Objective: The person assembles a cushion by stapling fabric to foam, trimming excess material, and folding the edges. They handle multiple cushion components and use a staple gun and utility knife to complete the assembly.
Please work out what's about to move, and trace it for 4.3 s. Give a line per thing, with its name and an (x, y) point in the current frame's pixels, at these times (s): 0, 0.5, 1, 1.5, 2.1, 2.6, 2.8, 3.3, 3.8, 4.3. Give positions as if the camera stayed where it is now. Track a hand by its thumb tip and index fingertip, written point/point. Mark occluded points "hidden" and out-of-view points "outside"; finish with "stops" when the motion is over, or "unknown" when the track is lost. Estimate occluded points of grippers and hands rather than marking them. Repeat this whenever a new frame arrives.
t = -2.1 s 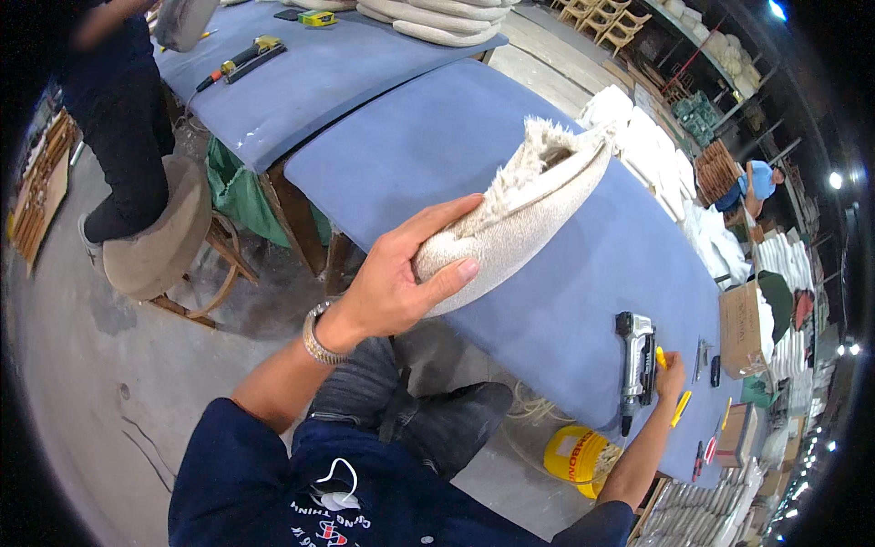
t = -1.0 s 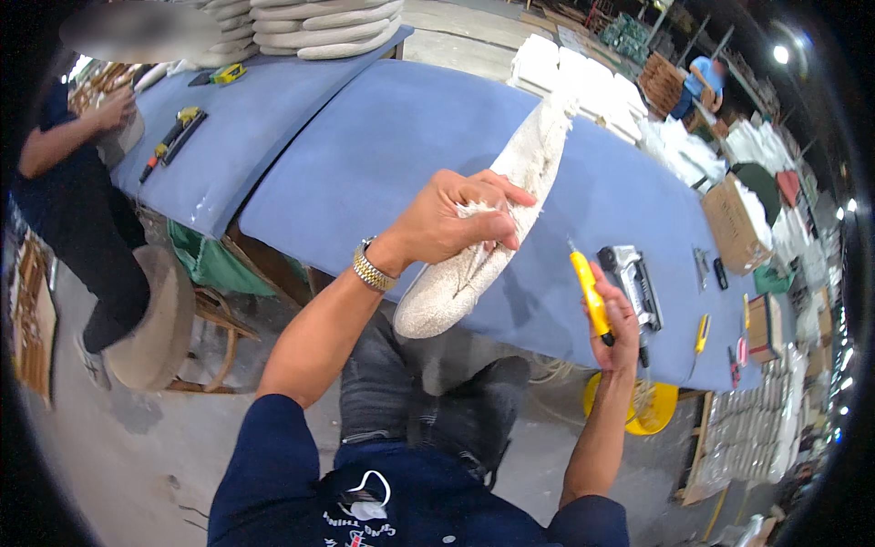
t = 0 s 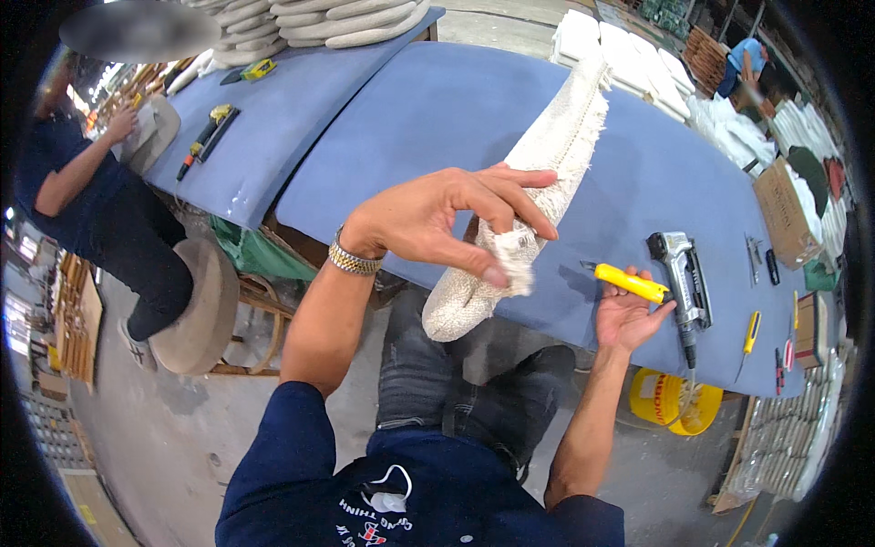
cream fabric-covered cushion: (526, 198) (522, 202) (504, 193) (509, 193) (524, 201) (531, 209) (532, 213) (540, 216) stops
yellow utility knife: (630, 283) (711, 265) (607, 240) (608, 244) (606, 250) (607, 254) (610, 262) (619, 262) (616, 252) (620, 242)
left hand: (493, 298)/(481, 260) (534, 225)/(528, 241) (495, 219)/(498, 226) (497, 225)/(500, 239) (506, 233)/(512, 236) (515, 238)/(505, 253) (518, 242)/(502, 260) (518, 246)/(509, 261) (506, 233)/(517, 239) (496, 237)/(516, 242)
right hand: (675, 305)/(645, 271) (768, 251)/(741, 216) (671, 174)/(631, 179) (654, 181)/(612, 172) (630, 182)/(599, 212) (624, 184)/(593, 246) (628, 193)/(598, 247) (622, 208)/(609, 223) (618, 201)/(607, 201) (619, 190)/(613, 191)

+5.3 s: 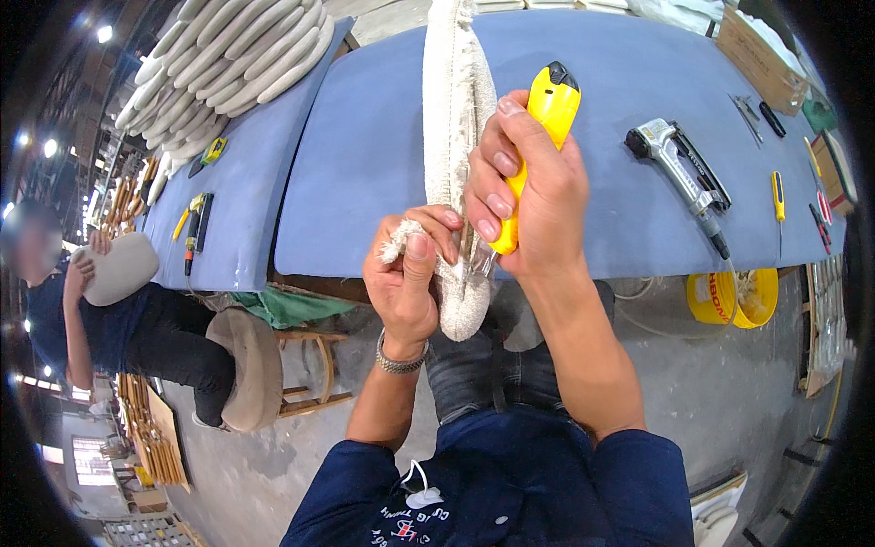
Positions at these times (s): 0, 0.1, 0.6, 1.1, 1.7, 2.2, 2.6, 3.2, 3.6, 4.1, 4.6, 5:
cream fabric-covered cushion: (453, 161) (452, 162) (457, 162) (459, 163) (465, 158) (463, 161) (461, 159) (469, 158) (473, 161) (470, 162) stops
yellow utility knife: (532, 159) (530, 160) (533, 167) (540, 169) (545, 162) (534, 152) (545, 159) (548, 153) (570, 161) (553, 168) (551, 166) (543, 162)
left hand: (420, 234)/(434, 245) (423, 237)/(434, 248) (431, 237)/(440, 246) (422, 236)/(435, 247) (429, 231)/(445, 243) (432, 228)/(449, 246) (429, 228)/(444, 242) (433, 223)/(449, 241) (437, 233)/(452, 251) (436, 239)/(450, 258) (436, 244)/(450, 261) (428, 241)/(441, 257)
right hand: (507, 102)/(500, 109) (504, 103)/(496, 110) (503, 116)/(494, 120) (512, 117)/(510, 116) (516, 110)/(522, 112) (499, 106)/(510, 107) (517, 109)/(515, 101) (520, 105)/(522, 100) (540, 110)/(537, 100) (520, 119)/(514, 109) (512, 122)/(513, 111) (513, 113)/(524, 110)

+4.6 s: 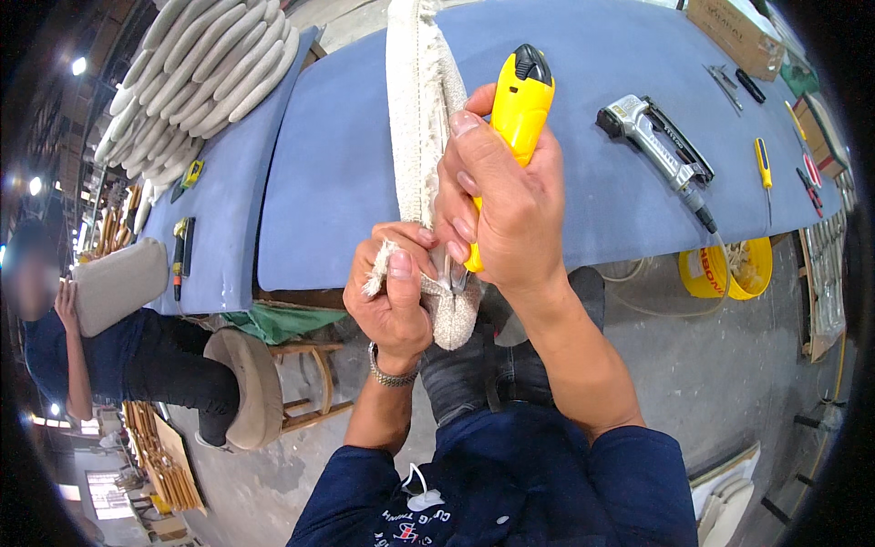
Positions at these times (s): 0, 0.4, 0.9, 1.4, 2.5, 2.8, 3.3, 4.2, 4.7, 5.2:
cream fabric-covered cushion: (424, 164) (420, 167) (413, 165) (409, 172) (405, 176) (408, 164) (402, 168) (406, 170) (422, 167) (421, 163)
yellow utility knife: (505, 157) (497, 153) (494, 154) (488, 161) (477, 177) (488, 160) (467, 139) (472, 168) (505, 164) (504, 166)
left hand: (398, 250)/(416, 265) (389, 247)/(406, 262) (402, 265)/(387, 216) (414, 246)/(331, 177) (388, 222)/(357, 166) (377, 208)/(348, 155) (379, 216)/(350, 162) (377, 206)/(365, 155) (396, 205)/(386, 152) (406, 229)/(355, 167)
right hand: (456, 116)/(459, 104) (458, 106)/(472, 101) (456, 104)/(461, 100) (448, 111)/(449, 108) (430, 144)/(442, 134) (450, 119)/(461, 106) (423, 101)/(435, 90) (429, 131)/(429, 115) (464, 127)/(473, 112) (463, 126)/(472, 116)

